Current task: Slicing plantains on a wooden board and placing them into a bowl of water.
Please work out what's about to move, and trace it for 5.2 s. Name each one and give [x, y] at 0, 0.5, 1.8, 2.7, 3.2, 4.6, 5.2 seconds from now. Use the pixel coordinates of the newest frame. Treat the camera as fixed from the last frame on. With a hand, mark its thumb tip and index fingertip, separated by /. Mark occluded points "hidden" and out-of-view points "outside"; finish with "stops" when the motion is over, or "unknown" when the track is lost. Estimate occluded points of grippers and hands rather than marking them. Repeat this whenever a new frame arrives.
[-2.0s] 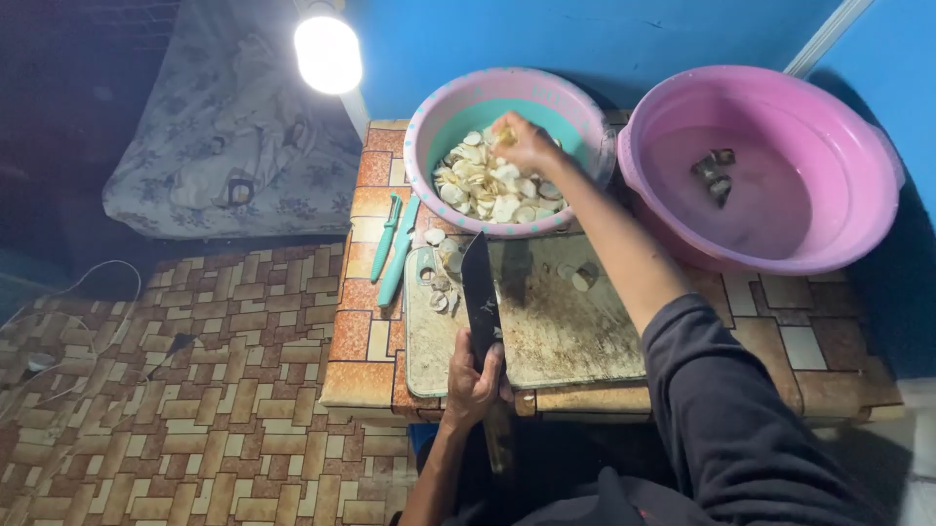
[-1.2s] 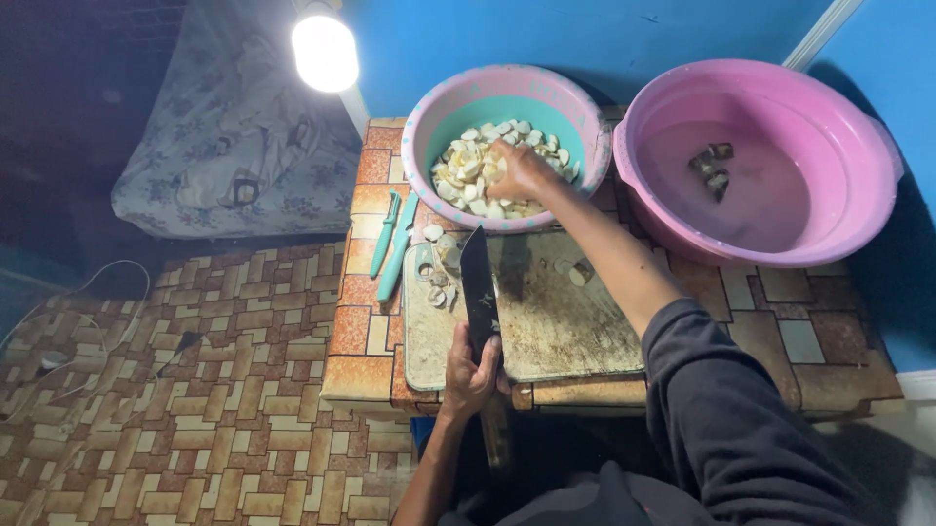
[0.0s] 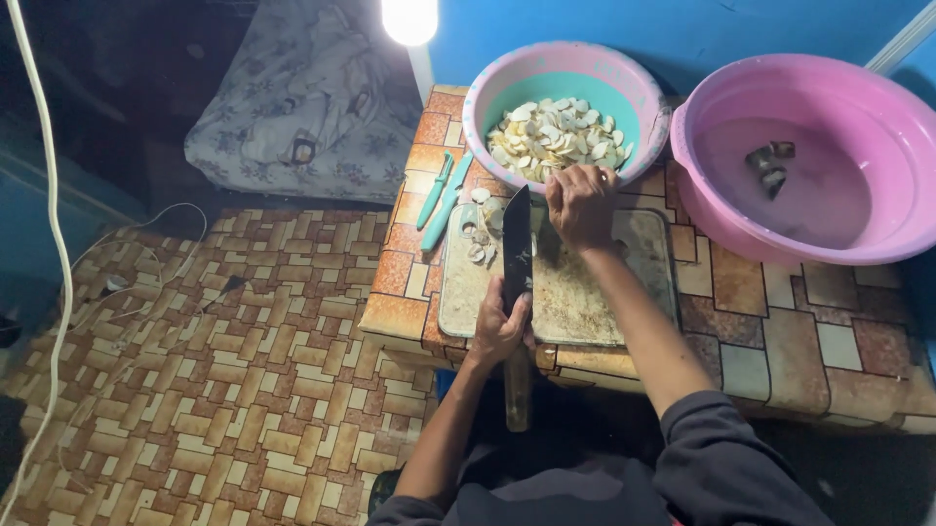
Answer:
short green plantain piece: [619, 250] [619, 250] [619, 250] [619, 278] [613, 262] stops
right hand: [549, 178]/[555, 183] [551, 192]/[556, 190] [652, 261]/[653, 246] [595, 282]/[605, 262] [614, 239]/[619, 244] [533, 246]/[540, 259] [553, 157]/[572, 118]

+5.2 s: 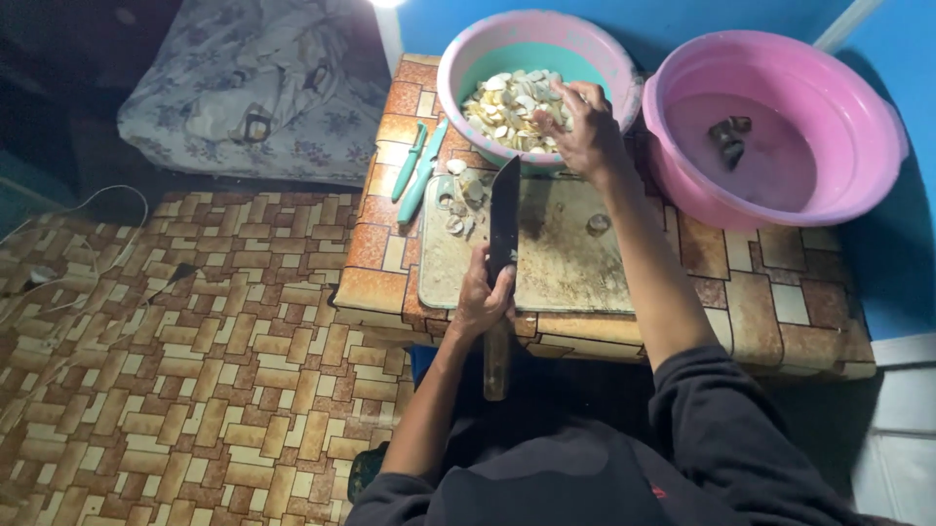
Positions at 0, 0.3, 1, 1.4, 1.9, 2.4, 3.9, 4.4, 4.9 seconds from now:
large black knife with wooden handle: [502, 269] [503, 269] [504, 271] [513, 277] [535, 309] [538, 311] [537, 303] [541, 312] [549, 296]
short green plantain piece: [598, 225] [601, 226] [607, 229] [614, 228] [624, 230] [623, 237] stops
left hand: [514, 268]/[506, 253] [513, 269]/[509, 252] [515, 273]/[510, 252] [527, 275]/[524, 258] [552, 305]/[547, 284] [546, 315]/[545, 294] [561, 313]/[550, 283] [547, 322]/[550, 304] [555, 299]/[557, 277]
right hand: [537, 117]/[554, 79] [574, 166]/[579, 174] [598, 235]/[602, 216] [596, 241]/[600, 218] [594, 238]/[599, 218] [595, 239]/[599, 233] [585, 241]/[594, 233] stops

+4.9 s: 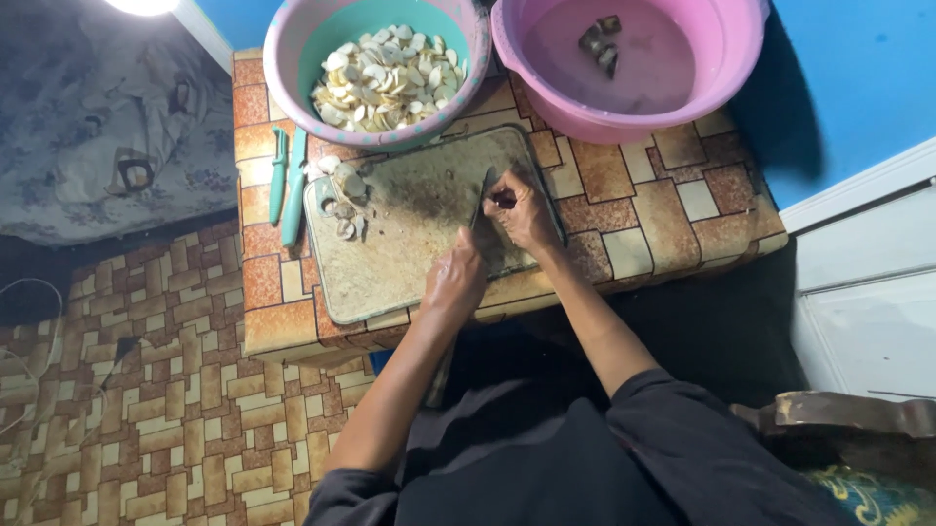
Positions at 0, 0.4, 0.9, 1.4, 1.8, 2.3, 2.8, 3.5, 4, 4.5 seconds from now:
large black knife with wooden handle: [465, 272] [458, 284] [463, 292] [470, 264] [458, 282] [462, 283] [465, 260] [459, 275] [466, 255] [461, 256]
left hand: [472, 273]/[467, 250] [473, 292]/[466, 267] [476, 298]/[471, 276] [476, 259]/[474, 244] [468, 287]/[465, 264] [469, 288]/[468, 266] [479, 259]/[476, 242] [468, 281]/[468, 260] [476, 248]/[471, 232] [484, 257]/[470, 235]
right hand: [480, 203]/[490, 193] [488, 201]/[495, 192] [487, 195]/[492, 189] [488, 192]/[495, 186] [489, 187]/[490, 176] [487, 190]/[492, 184] [492, 183]/[495, 183] [490, 180]/[494, 182] [495, 180]/[496, 179] [504, 182]/[506, 178]

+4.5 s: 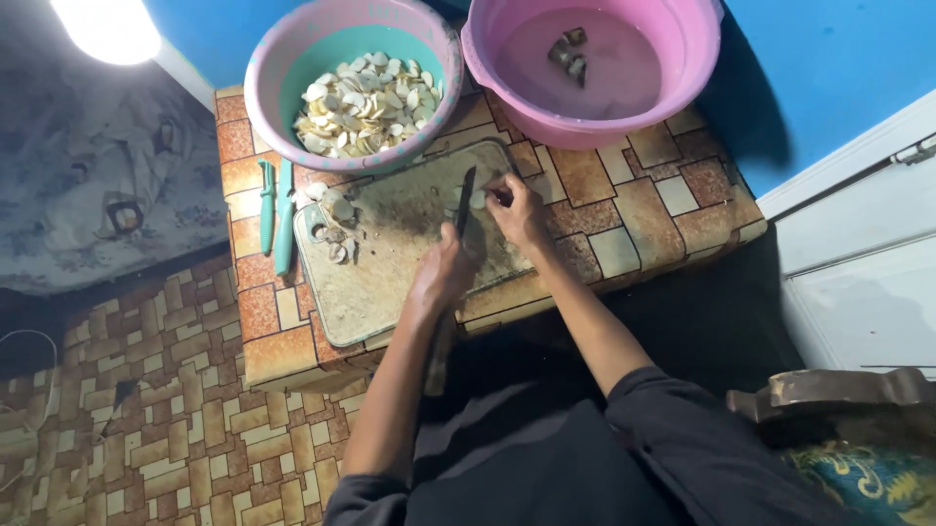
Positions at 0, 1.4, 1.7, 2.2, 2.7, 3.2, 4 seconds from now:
large black knife with wooden handle: [450, 269] [456, 284] [452, 298] [451, 302] [452, 287] [459, 283] [455, 297]
left hand: [473, 267]/[457, 247] [468, 286]/[461, 264] [470, 309]/[460, 283] [458, 304]/[458, 286] [463, 289]/[461, 271] [471, 278]/[466, 259] [471, 300]/[459, 278]
right hand: [486, 193]/[488, 189] [481, 206]/[485, 202] [481, 208]/[483, 204] [475, 210]/[477, 204] [485, 202]/[486, 202] [487, 200]/[486, 202] [498, 203]/[499, 199]

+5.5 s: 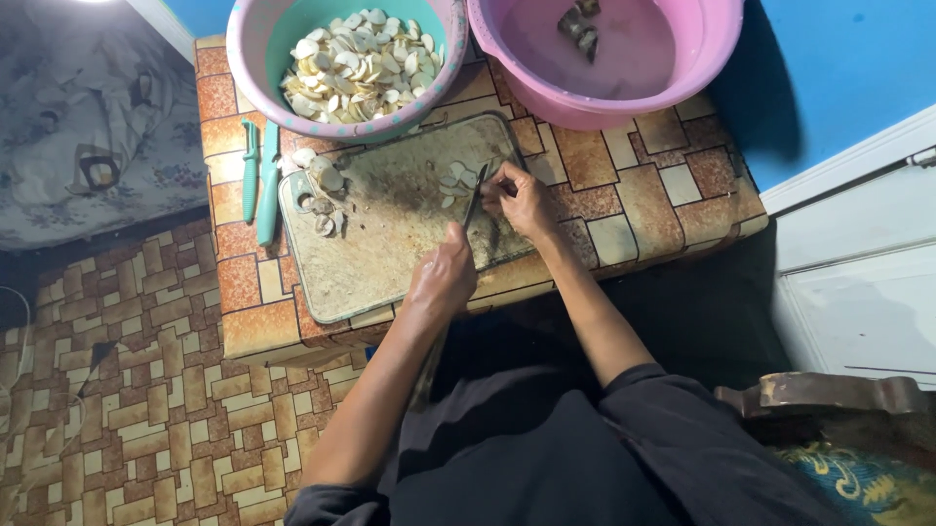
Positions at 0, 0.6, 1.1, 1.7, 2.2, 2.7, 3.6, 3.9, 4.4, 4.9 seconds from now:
large black knife with wooden handle: [452, 270] [444, 271] [401, 273] [384, 269] [378, 262] [375, 251] [374, 242] [375, 247] [381, 255] [392, 262]
dark unpeeled plantain piece: [588, 6] [588, 6] [588, 6] [588, 6] [588, 6] [588, 6] [588, 24] outside outside [471, 175]
small bunch of thin plantain slices: [458, 181] [458, 181] [459, 181] [473, 153] [384, 53] hidden hidden hidden hidden hidden
left hand: [465, 271]/[460, 251] [467, 271]/[454, 246] [412, 265]/[409, 259] [394, 259]/[394, 257] [391, 255]/[386, 259] [384, 246]/[380, 250] [384, 239]/[380, 243] [387, 241]/[382, 246] [391, 247]/[386, 250] [412, 256]/[398, 246]
right hand: [487, 186]/[486, 185] [503, 197]/[504, 184] [459, 201]/[461, 180] [460, 161]/[461, 149] [378, 79]/[378, 53] [549, 78]/[548, 102] [596, 42]/[581, 30] outside [552, 3]/outside [471, 180]/[468, 159]

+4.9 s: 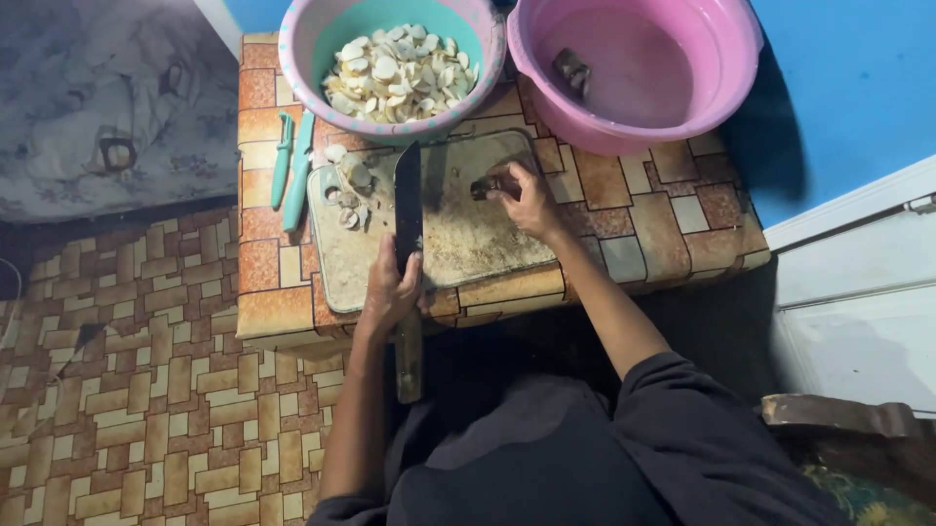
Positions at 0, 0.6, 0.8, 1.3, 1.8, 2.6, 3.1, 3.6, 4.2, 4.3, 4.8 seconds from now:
large black knife with wooden handle: [409, 260] [447, 283] [453, 281] [448, 282] [450, 249] [447, 281] [453, 261] [446, 265] [441, 263] [446, 255] [450, 254]
left hand: [429, 256]/[416, 246] [472, 285]/[456, 263] [465, 278]/[459, 264] [460, 290]/[454, 269] [464, 252]/[456, 230] [457, 282]/[456, 266] [463, 256]/[462, 242] [464, 272]/[455, 248] [453, 268]/[454, 250] [456, 259]/[455, 241] [472, 255]/[462, 232]
right hand: [490, 192]/[488, 172] [481, 189]/[487, 179] [480, 187]/[489, 181] [479, 185]/[491, 181] [474, 183]/[489, 179] [478, 191]/[493, 190] stops

